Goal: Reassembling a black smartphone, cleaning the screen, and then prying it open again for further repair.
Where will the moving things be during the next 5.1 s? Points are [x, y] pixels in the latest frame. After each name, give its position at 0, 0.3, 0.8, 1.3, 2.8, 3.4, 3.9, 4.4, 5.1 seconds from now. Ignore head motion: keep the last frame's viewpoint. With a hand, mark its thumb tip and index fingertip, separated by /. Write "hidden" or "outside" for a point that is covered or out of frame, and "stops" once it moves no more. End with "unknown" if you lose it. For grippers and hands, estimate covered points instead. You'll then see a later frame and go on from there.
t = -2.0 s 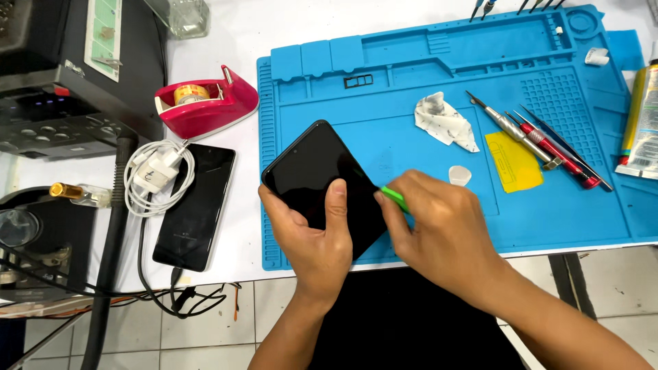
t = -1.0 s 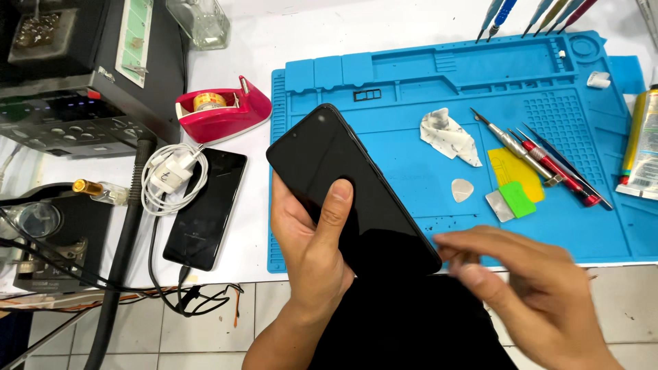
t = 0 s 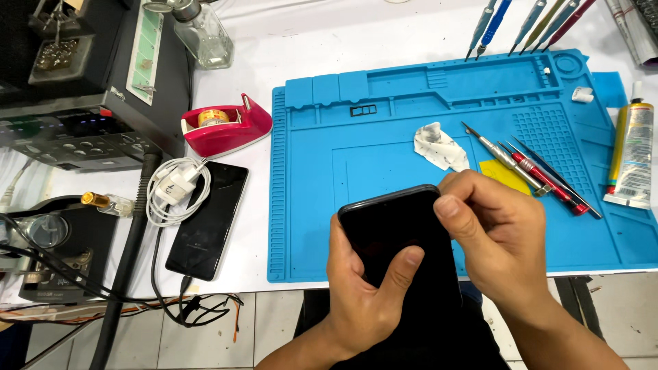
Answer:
black smartphone: [403, 269] [393, 266] [395, 267] [397, 272] [399, 263] [372, 207] [341, 217] [287, 244] [293, 247]
red tape dispenser: [226, 127] [226, 127] [226, 127] [226, 127] [226, 127] [226, 127] [226, 127] [226, 127] [264, 125]
left hand: [416, 251]/[388, 211] [405, 246]/[380, 208] [407, 249]/[384, 210] [409, 251]/[386, 213] [408, 245]/[396, 206] [391, 197]/[359, 163] [335, 209]/[326, 173] [274, 219]/[273, 180] [284, 224]/[288, 205]
right hand: [443, 197]/[454, 228] [435, 215]/[432, 228] [433, 211]/[442, 235] [431, 204]/[449, 236] [461, 166]/[448, 143] [443, 233]/[433, 197] [410, 192]/[396, 170] [258, 146]/[269, 121] [277, 141]/[281, 104]

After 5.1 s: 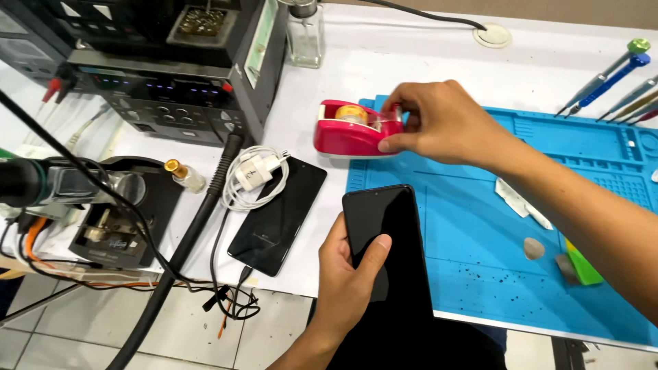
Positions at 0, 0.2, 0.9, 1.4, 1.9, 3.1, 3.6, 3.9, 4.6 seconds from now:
black smartphone: [389, 259] [396, 260] [445, 280] [445, 280] [484, 312] [477, 296] [461, 283] [460, 282] [473, 286]
red tape dispenser: [358, 131] [421, 162] [478, 187] stops
left hand: [387, 233]/[386, 216] [402, 236]/[397, 214] [456, 254]/[443, 227] [455, 259]/[443, 232] [492, 296]/[463, 298] [484, 275]/[471, 263] [473, 262]/[465, 247] [469, 259]/[462, 246] [483, 267]/[474, 255]
right hand: [379, 150]/[386, 115] [442, 186]/[448, 151] [489, 176]/[490, 182] [501, 193]/[511, 186] [513, 265]/[517, 281] [485, 184]/[468, 179] [502, 183]/[505, 188] [496, 181]/[512, 174] [534, 253]/[540, 273]

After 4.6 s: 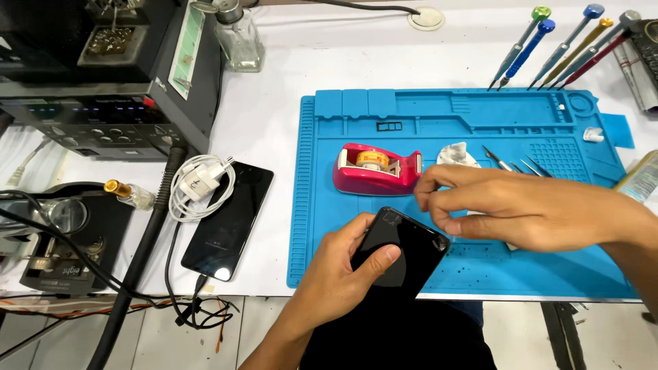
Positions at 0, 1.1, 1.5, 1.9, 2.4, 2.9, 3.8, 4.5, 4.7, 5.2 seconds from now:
black smartphone: [396, 265] [372, 251] [366, 204] [339, 197] [331, 193] [321, 191] [399, 259] [416, 273] stops
green pry tool with metal blade: [519, 233] [519, 233] [519, 233] [519, 233] [519, 233] [519, 233] [519, 233] [514, 228] [497, 220] [484, 226]
left hand: [398, 246]/[400, 235] [362, 220]/[359, 198] [349, 201]/[345, 172] [320, 194]/[302, 154] [320, 197]/[294, 154] [332, 207]/[282, 161] [411, 255]/[396, 209] [426, 249]/[422, 236] stops
right hand: [442, 226]/[457, 245] [429, 210]/[407, 210] [407, 152]/[394, 149] [410, 162]/[400, 164] [424, 168]/[439, 166] [447, 192]/[448, 145] [521, 235]/[557, 180] [501, 239]/[552, 179] [484, 225]/[511, 182] [479, 224]/[491, 198]

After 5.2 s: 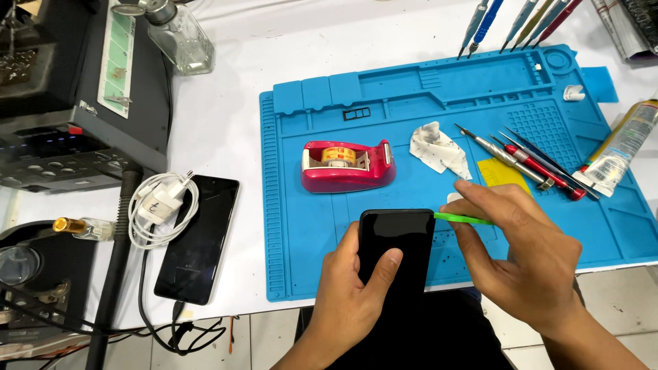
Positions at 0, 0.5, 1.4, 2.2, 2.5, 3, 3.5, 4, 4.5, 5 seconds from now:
green pry tool with metal blade: [458, 218] [454, 222] [423, 224] [426, 224] [380, 229] [421, 230] [401, 229] [408, 229] [396, 228] [494, 211]
left hand: [399, 246]/[395, 231] [400, 247]/[396, 234] [395, 249]/[396, 233] [396, 250]/[394, 238] [396, 257]/[394, 246] [397, 257]/[397, 239] [397, 257]/[393, 242] [399, 259]/[397, 250] [400, 259]/[394, 245] [394, 257]/[393, 237]
right hand: [453, 216]/[460, 189] [455, 219]/[458, 191] [425, 225]/[424, 208] [430, 224]/[420, 205] [396, 226]/[375, 210] [420, 234]/[411, 205] [410, 227]/[395, 210] [417, 230]/[397, 207] [408, 229]/[386, 206] [483, 228]/[474, 172]

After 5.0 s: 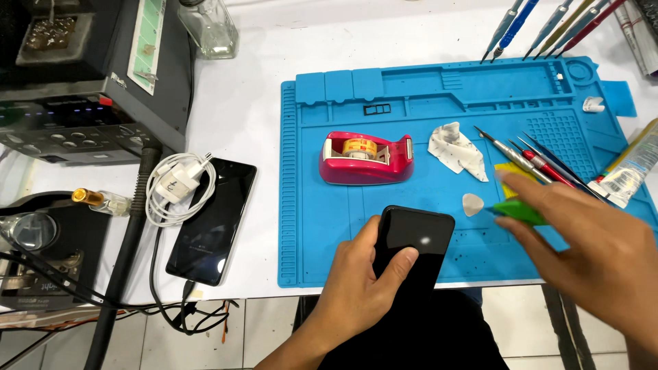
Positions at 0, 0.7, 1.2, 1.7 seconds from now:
black smartphone: [406, 265] [426, 275] [436, 278] [438, 282]
green pry tool with metal blade: [514, 211] [515, 170] stops
left hand: [413, 248]/[410, 230] [436, 259]/[435, 239] [446, 265]/[439, 255] [447, 279]/[434, 269]
right hand: [500, 227]/[496, 171] [466, 226]/[446, 205] [441, 225]/[428, 202] [443, 239]/[414, 217]

